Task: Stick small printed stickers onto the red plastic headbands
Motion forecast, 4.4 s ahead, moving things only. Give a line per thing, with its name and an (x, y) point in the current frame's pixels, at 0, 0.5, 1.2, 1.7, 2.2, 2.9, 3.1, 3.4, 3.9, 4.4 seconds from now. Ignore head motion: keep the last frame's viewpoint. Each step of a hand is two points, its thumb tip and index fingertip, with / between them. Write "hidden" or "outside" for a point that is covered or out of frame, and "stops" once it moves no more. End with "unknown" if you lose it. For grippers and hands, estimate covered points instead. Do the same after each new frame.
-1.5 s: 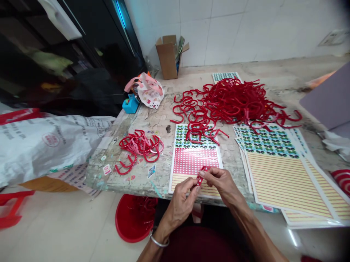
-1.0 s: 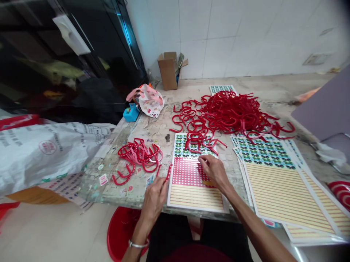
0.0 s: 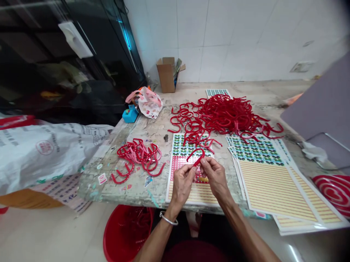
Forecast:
red plastic headband: (198, 151) (184, 157) (169, 160) (168, 162) (171, 162) (171, 160) (171, 160) (194, 144) (187, 140) (194, 145)
small yellow craft knife: (203, 179) (204, 178) (179, 178) (172, 180) (174, 178) (189, 166) (195, 161) (206, 153) (215, 161) (201, 172)
red polka-dot sticker strip: hidden hidden hidden hidden hidden (252, 138) (244, 138) (196, 161) (195, 159) (199, 160)
left hand: (197, 167)/(200, 170) (183, 176)/(184, 176) (167, 177)/(170, 177) (167, 178)/(171, 179) (170, 177)/(173, 178) (171, 176)/(173, 177) (172, 173)/(174, 175) (191, 157)/(194, 159) (187, 153)/(190, 155) (193, 158)/(196, 160)
right hand: (203, 160)/(201, 163) (208, 181)/(205, 179) (182, 177)/(180, 177) (176, 177)/(177, 179) (176, 178)/(176, 178) (259, 131)/(243, 133) (249, 134)/(242, 135) (201, 160)/(201, 159) (205, 169)/(210, 165) (206, 161)/(204, 164)

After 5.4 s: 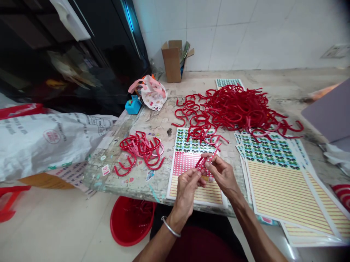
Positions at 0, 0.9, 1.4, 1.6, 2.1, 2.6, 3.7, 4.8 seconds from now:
red plastic headband: (202, 159) (202, 162) (201, 164) (201, 164) (201, 165) (203, 166) (205, 170) (208, 179)
red polka-dot sticker strip: (211, 156) (209, 161) (208, 162) (210, 162) (217, 157) (220, 156) (215, 159) (209, 179)
left hand: (203, 172)/(204, 175) (203, 173)/(206, 175) (200, 172)/(203, 177) (199, 173)/(203, 179) (200, 173)/(204, 179) (201, 177)/(205, 183) (207, 181)/(209, 187) (211, 182)/(214, 191)
right hand: (207, 163)/(205, 162) (205, 165)/(205, 167) (204, 167)/(205, 170) (204, 169)/(203, 169) (204, 168)/(205, 160) (211, 164)/(208, 163) (210, 167)/(207, 166) (211, 175)/(208, 182)

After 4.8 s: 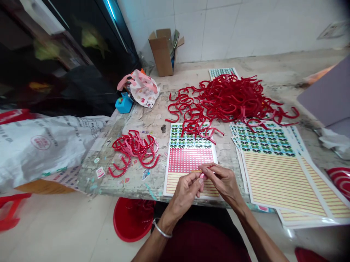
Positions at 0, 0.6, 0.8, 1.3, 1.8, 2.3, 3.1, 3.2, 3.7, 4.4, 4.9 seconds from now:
red plastic headband: (202, 174) (200, 177) (201, 176) (204, 166) (206, 164) (206, 174) (186, 164) (165, 161) (149, 154) (145, 167) (145, 167)
red plastic headband: hidden hidden hidden hidden hidden hidden hidden hidden (212, 133) (198, 147) (192, 151)
red polka-dot sticker strip: (203, 175) (199, 179) (200, 179) (207, 162) (211, 164) (208, 172) (188, 165) (168, 162) hidden hidden hidden
left hand: (205, 178)/(209, 186) (206, 180)/(209, 177) (206, 180)/(209, 177) (202, 178)/(207, 177) (205, 183)/(212, 179) (203, 188)/(212, 193) (185, 177)/(191, 178) (169, 170)/(174, 170) (157, 165)/(159, 158) (194, 172)/(197, 167) (176, 164)/(182, 167)
right hand: (205, 170)/(202, 178) (209, 176)/(203, 171) (208, 174)/(202, 169) (209, 169)/(210, 157) (205, 178)/(206, 176) (205, 176)/(204, 176) (206, 157)/(200, 165) (207, 148)/(205, 148) (222, 127)/(218, 130) (205, 148)/(202, 150) (205, 156)/(201, 156)

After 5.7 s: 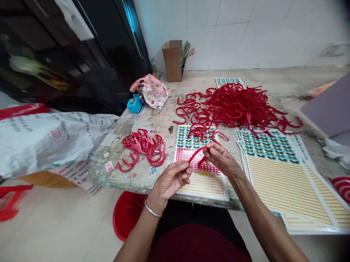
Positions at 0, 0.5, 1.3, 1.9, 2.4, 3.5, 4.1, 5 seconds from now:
red plastic headband: (200, 150) (174, 153) (174, 153) (174, 152) (177, 153) (197, 143) (197, 148) (201, 154)
small yellow craft knife: (205, 172) (201, 173) (180, 167) (183, 167) hidden (209, 177) stops
red polka-dot sticker strip: hidden hidden hidden hidden hidden (200, 161) (207, 159) (204, 155)
left hand: (188, 164)/(191, 167) (173, 169)/(173, 169) (173, 168)/(174, 167) (173, 168)/(174, 168) (177, 167)/(178, 168) (195, 156)/(196, 155) (197, 162)/(197, 162) (201, 167)/(203, 169)
right hand: (211, 149)/(206, 148) (202, 174)/(202, 175) (182, 167)/(181, 168) (179, 167)/(182, 168) unknown

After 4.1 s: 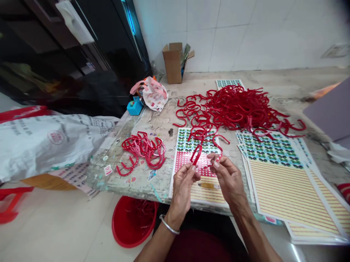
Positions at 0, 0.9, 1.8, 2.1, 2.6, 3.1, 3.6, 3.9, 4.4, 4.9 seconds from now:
red plastic headband: (197, 153) (201, 159) (202, 161) (201, 161) (202, 163) (200, 164) (200, 162) (201, 164) (205, 173) (205, 178)
red polka-dot sticker strip: (207, 164) (204, 160) (208, 158) (208, 158) (207, 158) (208, 157) (215, 156) (211, 150) (212, 163) (210, 169)
left hand: (196, 168)/(197, 168) (201, 173)/(203, 175) (202, 174)/(203, 175) (202, 174)/(203, 176) (201, 173)/(203, 176) (199, 172)/(200, 178) (199, 172)/(200, 178) (198, 173)/(200, 180) (203, 179)/(205, 187) (209, 185)/(211, 179)
right hand: (215, 163)/(216, 166) (207, 162)/(209, 166) (206, 163)/(208, 165) (205, 163)/(207, 165) (205, 164)/(206, 165) (204, 165)/(205, 167) (206, 166)/(205, 165) (210, 163)/(207, 159) (206, 170)/(208, 177) (203, 180)/(207, 185)

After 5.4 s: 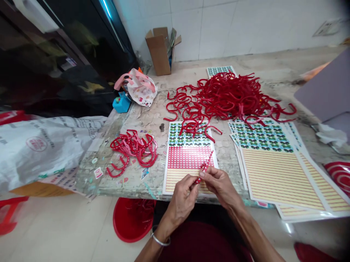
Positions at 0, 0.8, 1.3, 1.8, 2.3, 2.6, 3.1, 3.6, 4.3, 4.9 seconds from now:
red plastic headband: (201, 172) (203, 172) (206, 170) (201, 169) (152, 159) (149, 165) stops
red plastic headband: (209, 129) (209, 129) (209, 129) (209, 129) (210, 129) (221, 130) (198, 145) (163, 151) (165, 151) (165, 150)
small yellow craft knife: (201, 178) (201, 178) (201, 178) (201, 178) (201, 178) (201, 178) (201, 178) (196, 178) (174, 165) (171, 164)
red polka-dot sticker strip: (207, 164) (207, 167) (208, 168) (203, 170) (155, 159) hidden hidden hidden hidden hidden
left hand: (200, 185)/(207, 183) (202, 184)/(207, 185) (201, 184)/(207, 185) (194, 184)/(201, 181) (156, 166)/(154, 155) (180, 169)/(182, 165) (187, 165)/(192, 169) (167, 169)/(166, 167) (166, 168)/(168, 166) (167, 167)/(168, 165)
right hand: (201, 174)/(206, 180) (203, 173)/(209, 179) (201, 176)/(206, 179) (210, 160)/(206, 171) (209, 138)/(208, 136) (217, 134)/(216, 136) (211, 156)/(208, 159) (200, 177)/(198, 175) (176, 165)/(176, 165) (172, 166)/(175, 166)

